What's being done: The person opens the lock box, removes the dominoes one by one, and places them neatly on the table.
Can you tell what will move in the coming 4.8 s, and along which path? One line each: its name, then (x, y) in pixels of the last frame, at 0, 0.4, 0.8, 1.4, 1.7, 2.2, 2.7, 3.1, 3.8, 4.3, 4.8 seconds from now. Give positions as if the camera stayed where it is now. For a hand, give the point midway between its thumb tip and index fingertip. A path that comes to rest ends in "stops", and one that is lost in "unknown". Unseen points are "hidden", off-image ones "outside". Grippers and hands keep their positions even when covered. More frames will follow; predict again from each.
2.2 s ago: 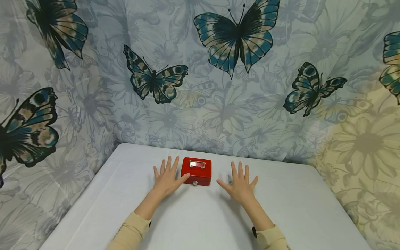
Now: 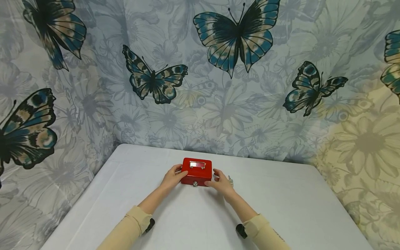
left hand: (189, 169) (190, 169) (191, 171) (192, 173) (191, 172) (191, 171) (191, 169) (191, 168) (192, 169) (193, 172) (195, 174)

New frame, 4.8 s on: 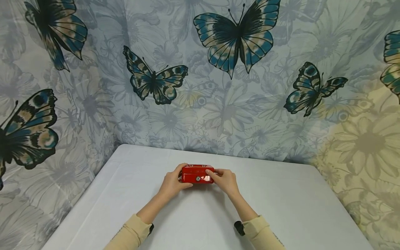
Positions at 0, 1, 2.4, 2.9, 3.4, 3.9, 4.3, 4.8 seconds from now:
small silver keys on a ring: (231, 182) (231, 182) (230, 184) (229, 183) (226, 177) (219, 174) (210, 177) (202, 181)
right hand: (216, 171) (239, 179) (238, 183) (237, 183) (234, 179) (227, 175) (218, 179) (211, 183)

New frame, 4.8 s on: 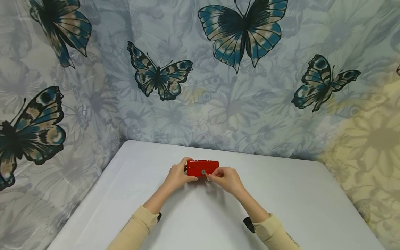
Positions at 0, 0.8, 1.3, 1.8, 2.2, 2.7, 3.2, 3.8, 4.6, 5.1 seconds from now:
right hand: (216, 179) (213, 176) (211, 174) (212, 173) (211, 173) stops

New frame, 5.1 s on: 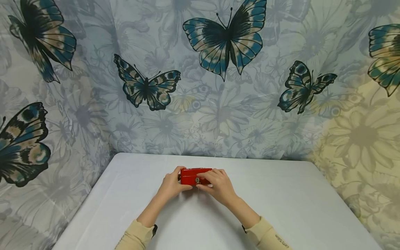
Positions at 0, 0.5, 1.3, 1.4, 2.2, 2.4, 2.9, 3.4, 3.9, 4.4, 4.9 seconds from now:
right hand: (202, 182) (203, 183) (202, 182) (202, 182) (204, 183) (204, 182) (203, 182) (203, 183) (210, 173) (213, 172) (214, 174)

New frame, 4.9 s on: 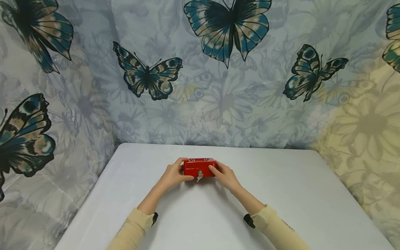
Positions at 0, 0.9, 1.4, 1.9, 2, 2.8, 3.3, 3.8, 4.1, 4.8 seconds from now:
small silver keys on a ring: (200, 176) (201, 192) stops
right hand: (217, 164) (218, 174) (217, 175) (215, 173) (215, 172) (215, 173) (215, 173) (215, 172) (215, 171) (215, 165)

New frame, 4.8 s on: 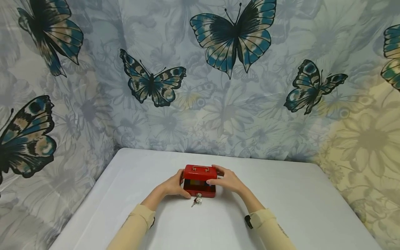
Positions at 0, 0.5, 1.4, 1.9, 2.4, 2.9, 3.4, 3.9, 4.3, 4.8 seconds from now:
right hand: (215, 173) (216, 168) (218, 160) (219, 161) (221, 165) (220, 168) (210, 172) (201, 180) (196, 183) (194, 184)

